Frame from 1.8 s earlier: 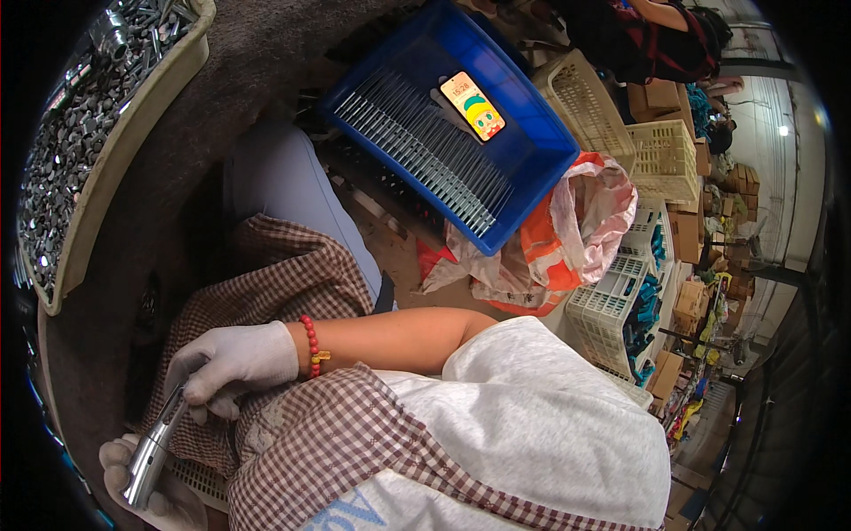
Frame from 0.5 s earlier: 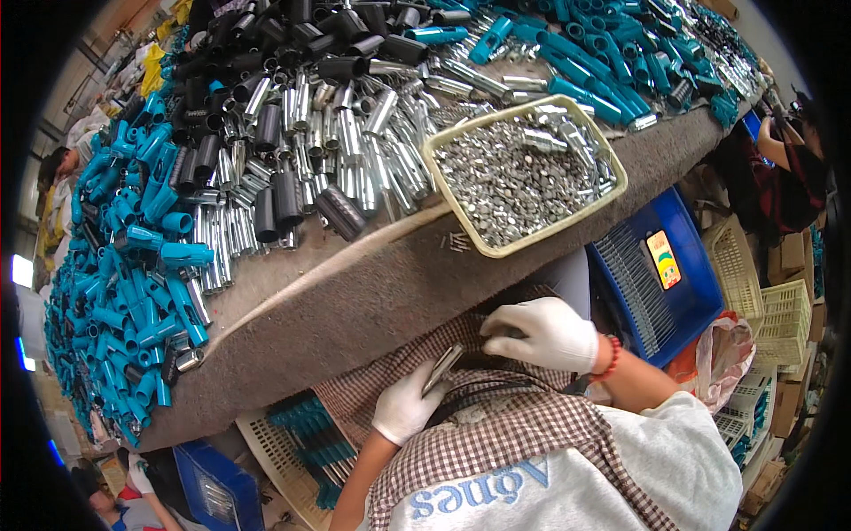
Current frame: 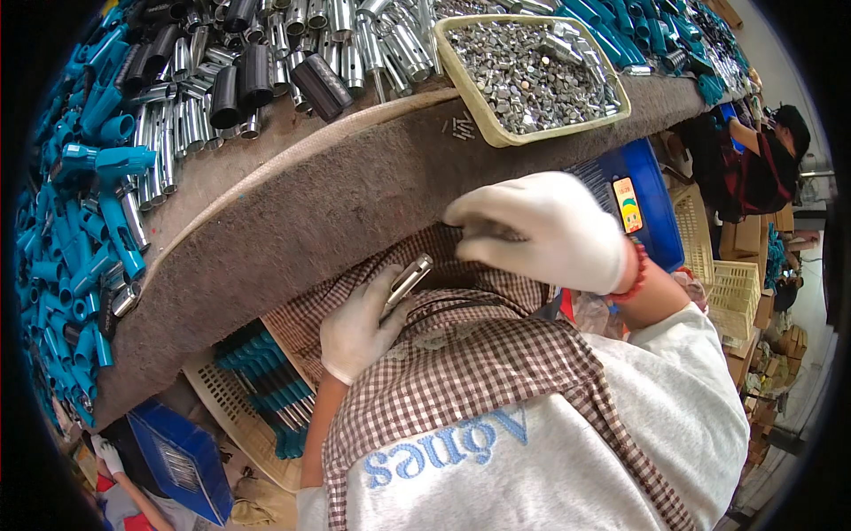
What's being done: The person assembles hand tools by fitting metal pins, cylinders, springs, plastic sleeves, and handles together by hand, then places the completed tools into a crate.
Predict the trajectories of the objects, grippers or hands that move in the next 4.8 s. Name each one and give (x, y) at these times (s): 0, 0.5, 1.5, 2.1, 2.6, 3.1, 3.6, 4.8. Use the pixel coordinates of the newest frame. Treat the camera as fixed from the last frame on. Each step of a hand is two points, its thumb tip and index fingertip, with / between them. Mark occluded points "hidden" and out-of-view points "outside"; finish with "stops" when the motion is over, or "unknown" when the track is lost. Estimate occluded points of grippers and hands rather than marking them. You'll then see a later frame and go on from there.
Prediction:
slotted chrome metal cylinder: (406, 284) (430, 286) (434, 281) (441, 283) (452, 275) (445, 293) (428, 288) (409, 291)
steel firing pin rod: hidden hidden hidden hidden (613, 216) (515, 235) (481, 251) (436, 266)
left hand: (411, 305)/(390, 264) (415, 307)/(407, 268) (438, 302)/(427, 268) (439, 303)/(432, 270) (451, 294)/(441, 262) (445, 311)/(422, 287) (432, 313)/(409, 290) (411, 311)/(389, 292)
right hand: (466, 253)/(462, 215) (483, 270)/(478, 253) (602, 224)/(597, 215) (596, 230)/(596, 229) (611, 228)/(605, 216) (515, 242)/(502, 226) (477, 265)/(459, 249) (479, 249)/(460, 231)

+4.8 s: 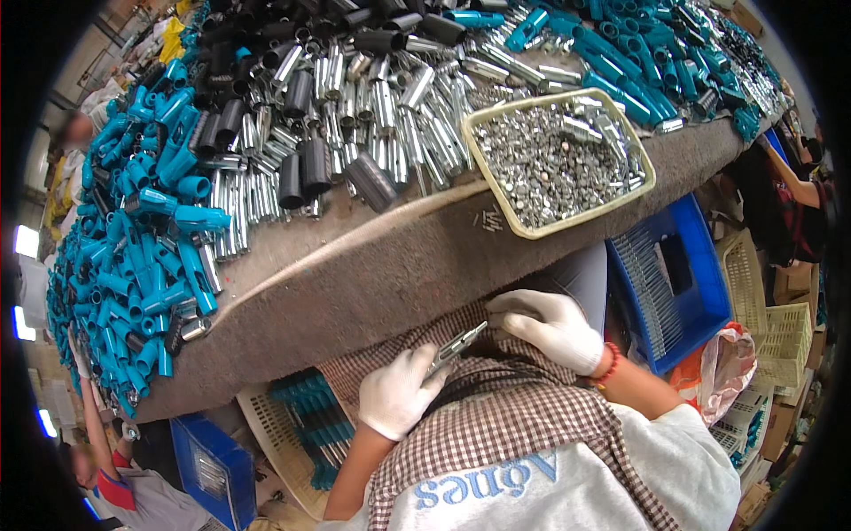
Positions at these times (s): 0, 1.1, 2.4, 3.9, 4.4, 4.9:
slotted chrome metal cylinder: (448, 353) (458, 346) (420, 375) hidden hidden hidden
steel firing pin rod: (472, 333) (487, 327) (435, 356) hidden hidden hidden
teal plastic slotted sleeve: hidden hidden (180, 267) (486, 361) (468, 344) (481, 344)
left hand: (448, 370)/(430, 352) (448, 372)/(432, 351) (420, 393)/(402, 380) (476, 381)/(464, 323) (461, 373)/(439, 339) (465, 373)/(450, 342)
right hand: (507, 321)/(495, 303) (556, 293)/(546, 271) (196, 270)/(183, 256) (503, 374)/(498, 339) (628, 200)/(628, 193) (633, 139)/(639, 129)

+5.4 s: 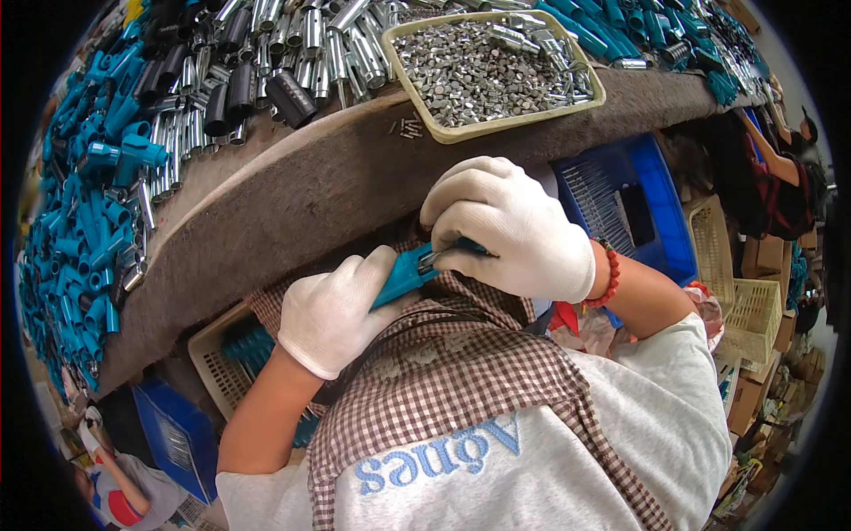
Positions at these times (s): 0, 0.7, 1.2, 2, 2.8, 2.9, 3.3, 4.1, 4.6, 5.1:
slotted chrome metal cylinder: hidden hidden hidden hidden hidden hidden hidden hidden (348, 282) (342, 306)
teal plastic slotted sleeve: (410, 271) (403, 268) (403, 265) (414, 264) (419, 271) (414, 274) (412, 280) (358, 181) (366, 186) (362, 278)
left hand: (412, 303)/(386, 258) (396, 298)/(380, 250) (392, 298)/(379, 248) (409, 300)/(389, 256) (404, 298)/(390, 256) (401, 303)/(390, 260) (397, 312)/(384, 243) (339, 230)/(349, 215) (337, 234)/(355, 216) (345, 297)/(362, 270)
right hand: (443, 268)/(450, 245) (439, 283)/(439, 266) (444, 269)/(441, 256) (465, 279)/(444, 263) (442, 278)/(437, 250) (444, 288)/(435, 252) (434, 294)/(429, 250) (469, 81)/(468, 71) (426, 140)/(419, 113) (391, 271)/(390, 252)

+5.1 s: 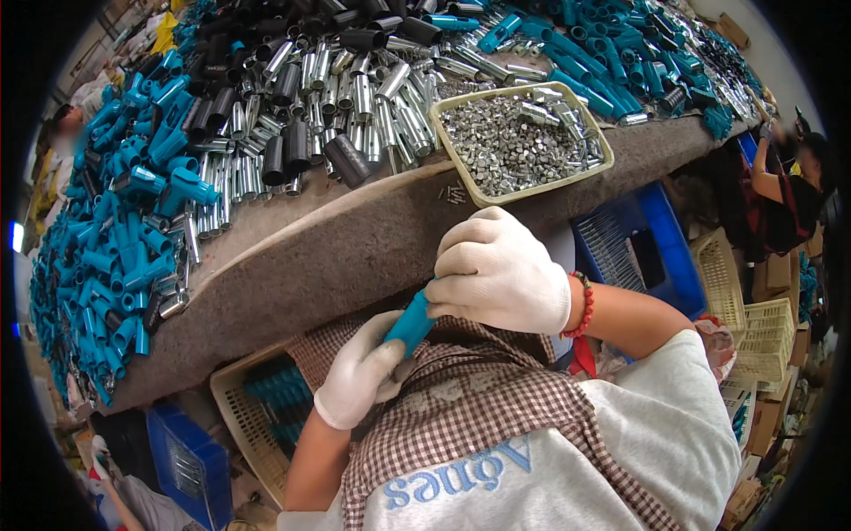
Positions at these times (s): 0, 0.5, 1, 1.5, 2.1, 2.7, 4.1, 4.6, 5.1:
slotted chrome metal cylinder: (392, 348) (386, 368) (314, 297) (312, 244) (290, 230) (225, 285) (216, 261) (215, 231) (221, 226)
teal plastic slotted sleeve: (414, 323) (414, 315) (410, 309) (405, 266) (370, 285) (315, 306) (284, 272) (266, 252) (273, 251)
black ribbed grip sleeve: hidden hidden hidden hidden hidden (376, 311) (347, 283) (325, 275) (330, 278)
left hand: (398, 338)/(408, 317) (386, 329)/(409, 322) (251, 273)/(319, 292) (317, 241)/(353, 231) (286, 228)/(318, 233) (241, 265)/(275, 283) (222, 250)/(261, 246) (242, 219)/(255, 233) (247, 217)/(262, 228)
right hand: (442, 316)/(442, 300) (444, 309)/(424, 289) (428, 328)/(417, 307) (459, 229)/(472, 211) (445, 246)/(446, 231) (351, 312)/(350, 285) (370, 320)/(371, 262) (459, 83)/(472, 82) (468, 37)/(467, 27)

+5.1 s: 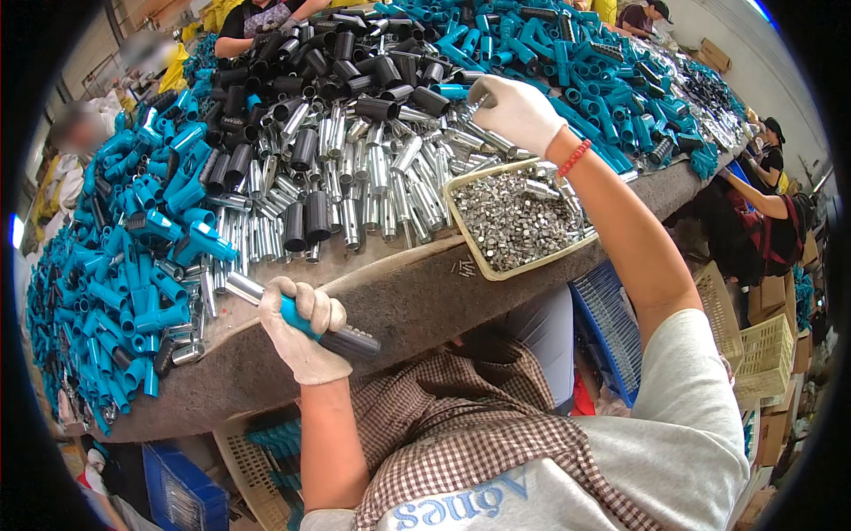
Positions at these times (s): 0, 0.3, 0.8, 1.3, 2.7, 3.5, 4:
slotted chrome metal cylinder: (246, 288) (231, 310) (205, 341) (198, 334) (219, 347) (217, 302) (227, 332)
teal plastic slotted sleeve: (296, 316) (266, 316) (242, 336) (235, 332) (271, 358) (281, 324) (272, 347)
black ribbed grip sleeve: (351, 342) (313, 325) (288, 334) (276, 336) (332, 366) (353, 346) (353, 369)
long coil spring: (465, 112) (368, 306) (307, 330) hidden hidden hidden hidden
teal pistol-grip handle: (209, 242) (209, 242) (209, 242) (209, 242) (405, 378) (418, 367) (410, 380)
left hand: (271, 281)/(287, 294) (238, 292)/(256, 309) (214, 318)/(229, 329) (203, 323)/(217, 320) (238, 326)/(251, 351) (240, 281)/(260, 285) (228, 328)/(260, 335)
right hand: (475, 115)/(474, 102) (417, 290)/(396, 268) (336, 336)/(312, 321) (255, 258)/(234, 248) (400, 396)/(399, 364) (409, 375)/(403, 327) (402, 387)/(379, 351)

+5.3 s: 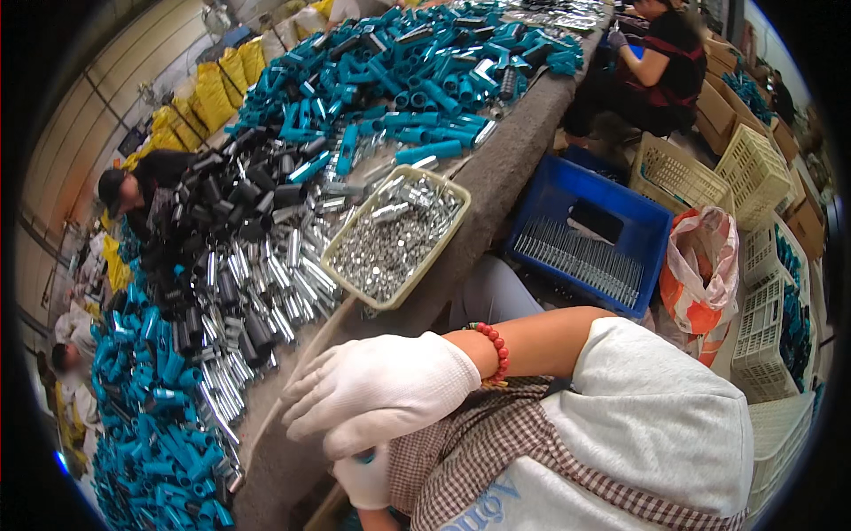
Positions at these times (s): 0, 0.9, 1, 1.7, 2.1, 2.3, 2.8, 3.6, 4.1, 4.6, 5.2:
slotted chrome metal cylinder: hidden hidden hidden (226, 420) (348, 402) (373, 391) (410, 408) (417, 422) (425, 423) (424, 423) (418, 437)
teal plastic slotted sleeve: hidden hidden hidden (277, 432) (366, 433) (384, 428) (402, 440) (403, 453) (407, 455) (414, 451) (401, 460)
black ribbed grip sleeve: hidden (389, 466) (389, 471) (336, 448) hidden hidden hidden hidden hidden hidden hidden
teal pistol-grip handle: hidden (347, 360) (355, 364) (386, 449) (407, 474) (364, 498) (355, 497) (345, 502) (341, 502) (331, 507) hidden
chrome threaded nozzle: hidden hidden hidden hidden hidden (386, 194) (408, 377) (422, 393) (432, 392) (439, 391) hidden
left hand: (384, 441)/(356, 433) (429, 474)/(406, 453) (425, 482)/(409, 459) (267, 442)/(285, 408) (381, 429)/(360, 407) (402, 422)/(367, 402) (428, 437)/(396, 407) (428, 444)/(404, 421) (429, 447)/(409, 429) (426, 447)/(406, 429) (416, 454)/(404, 441)
right hand: (336, 446)/(307, 433) (381, 436)/(356, 407) (399, 449)/(363, 427) (381, 369)/(354, 329) (388, 217)/(390, 198) (381, 206)/(381, 188) (427, 382)/(396, 373) (439, 399)/(407, 391) (448, 412)/(423, 386) (443, 410)/(441, 387) (447, 435)/(432, 416)

